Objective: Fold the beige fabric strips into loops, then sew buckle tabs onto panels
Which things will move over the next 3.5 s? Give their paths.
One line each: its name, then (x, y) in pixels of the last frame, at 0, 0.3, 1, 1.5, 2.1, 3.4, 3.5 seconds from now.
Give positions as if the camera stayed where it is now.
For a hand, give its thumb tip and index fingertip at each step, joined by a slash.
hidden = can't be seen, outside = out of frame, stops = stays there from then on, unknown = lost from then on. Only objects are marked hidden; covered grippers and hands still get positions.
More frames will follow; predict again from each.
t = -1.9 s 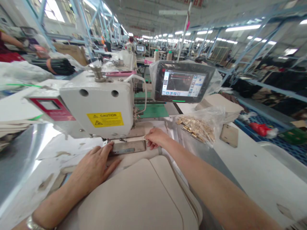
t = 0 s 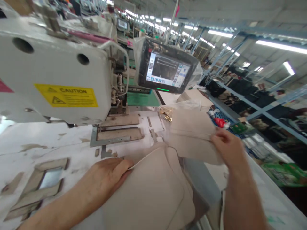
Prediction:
beige fabric panel: (192, 135) (229, 210) hidden hidden hidden hidden hidden
beige fabric panel: (144, 190) (144, 191) (155, 135) (130, 140) (129, 141) (128, 140) (126, 139)
left hand: (130, 171)/(130, 171) (132, 169)/(134, 168) (140, 184)/(142, 180) (115, 178)/(122, 165) (101, 178)/(117, 163) (103, 176)/(112, 167) (104, 177)/(113, 166)
right hand: (214, 138)/(215, 140) (209, 159)/(214, 143) (167, 120)/(165, 120) (145, 121)/(145, 123) (157, 145)/(156, 147) (146, 159)/(144, 153) (143, 162)/(140, 151)

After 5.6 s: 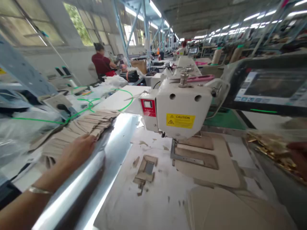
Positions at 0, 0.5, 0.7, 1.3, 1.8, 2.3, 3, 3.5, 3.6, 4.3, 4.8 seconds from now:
beige fabric strip: (91, 133) (133, 143) (152, 148) (225, 165) (203, 150) (198, 149) (202, 149) (202, 148) (202, 148) (203, 149) (193, 147)
gold metal buckle: hidden (248, 150) (242, 152) (242, 161) (228, 159) (226, 160) (218, 150) (218, 151) (219, 152) (218, 152) (215, 151)

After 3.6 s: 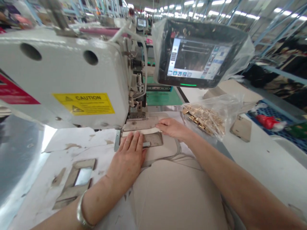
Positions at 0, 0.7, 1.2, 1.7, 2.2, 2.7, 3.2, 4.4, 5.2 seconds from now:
beige fabric panel: (156, 146) (156, 146) (156, 146) (156, 146) (156, 146) (156, 146) (156, 146) (137, 151) (120, 149)
beige fabric strip: (146, 131) (148, 131) (138, 133) (140, 132) (141, 132) (139, 133) (144, 132) (128, 134) (112, 131)
gold metal buckle: (161, 130) (161, 130) (158, 130) (160, 130) (162, 131) (159, 131) (161, 128) (147, 131) (132, 129)
left hand: (143, 150)/(142, 135) (144, 147)/(143, 134) (152, 146)/(155, 133) (150, 146)/(151, 129) (151, 146)/(152, 130) (153, 146)/(156, 133) (134, 148)/(134, 136) (115, 150)/(110, 139) (99, 149)/(96, 140)
right hand: (155, 126)/(160, 131) (156, 128)/(161, 128) (158, 131)/(161, 135) (158, 127)/(160, 129) (158, 128)/(162, 126) (159, 130)/(161, 130) (158, 130)/(161, 131) (148, 134)/(148, 136) (133, 132)/(133, 134)

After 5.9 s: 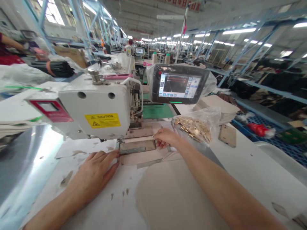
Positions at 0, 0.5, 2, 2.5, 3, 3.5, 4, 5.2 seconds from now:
beige fabric panel: (144, 150) (146, 148) (205, 138) hidden hidden hidden hidden hidden
beige fabric panel: (175, 198) (175, 198) (183, 202) (188, 197) (153, 151) (146, 153) stops
beige fabric strip: (138, 139) (139, 139) (210, 140) hidden hidden hidden hidden hidden
gold metal buckle: (155, 137) (157, 137) (241, 142) hidden hidden hidden hidden hidden
left hand: (117, 163)/(119, 155) (155, 180)/(156, 174) (155, 179)/(160, 185) (158, 174)/(156, 171) (138, 192)/(144, 175) (134, 195)/(137, 173) (135, 193)/(136, 171) (136, 187)/(137, 173)
right hand: (154, 138)/(155, 138) (156, 138)/(157, 138) (239, 147)/(246, 147) (200, 164)/(197, 165) unknown

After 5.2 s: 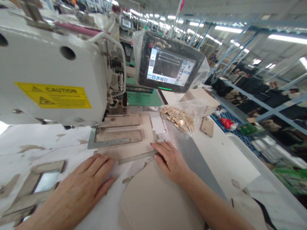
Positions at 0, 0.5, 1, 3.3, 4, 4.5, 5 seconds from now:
beige fabric strip: hidden hidden hidden hidden (141, 140) (138, 134) (132, 130)
gold metal buckle: hidden hidden hidden (151, 141) (145, 143) (151, 132) (145, 126)
right hand: (155, 155)/(150, 149) (152, 161)/(149, 153) (169, 120)/(163, 116) (149, 138)/(150, 136) (148, 145)/(141, 141) (142, 133)/(147, 136) (137, 127)/(140, 131)

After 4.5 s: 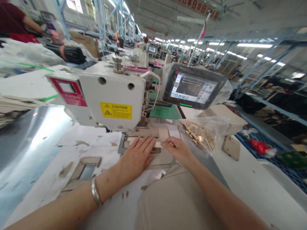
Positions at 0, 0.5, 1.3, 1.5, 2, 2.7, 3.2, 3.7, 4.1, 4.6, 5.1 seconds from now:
beige fabric panel: (158, 153) (158, 153) (158, 153) (158, 153) (158, 153) (158, 153) (158, 153) (158, 153) (158, 153) (150, 154) (149, 152)
beige fabric strip: (157, 144) (152, 140) (150, 139) (151, 139) (152, 138) (151, 139) (151, 139) (141, 138) (140, 139) (143, 139) (143, 139)
gold metal buckle: (170, 144) (163, 137) (162, 138) (162, 139) (165, 134) (163, 140) (162, 141) (159, 140) stops
left hand: (151, 155)/(155, 141) (150, 154)/(147, 138) (145, 155)/(145, 141) (146, 154)/(148, 141) (146, 154)/(148, 141) (146, 153)/(147, 141) (147, 154)/(147, 141) (152, 153)/(156, 142) (153, 152)/(155, 142) (131, 152)/(131, 143) (129, 152)/(129, 143)
right hand: (162, 144)/(165, 148) (156, 138)/(159, 142) (157, 140)/(161, 140) (157, 139)/(162, 143) (158, 137)/(161, 138) (159, 138)/(163, 138) (159, 138)/(162, 139) (158, 141)/(160, 141) stops

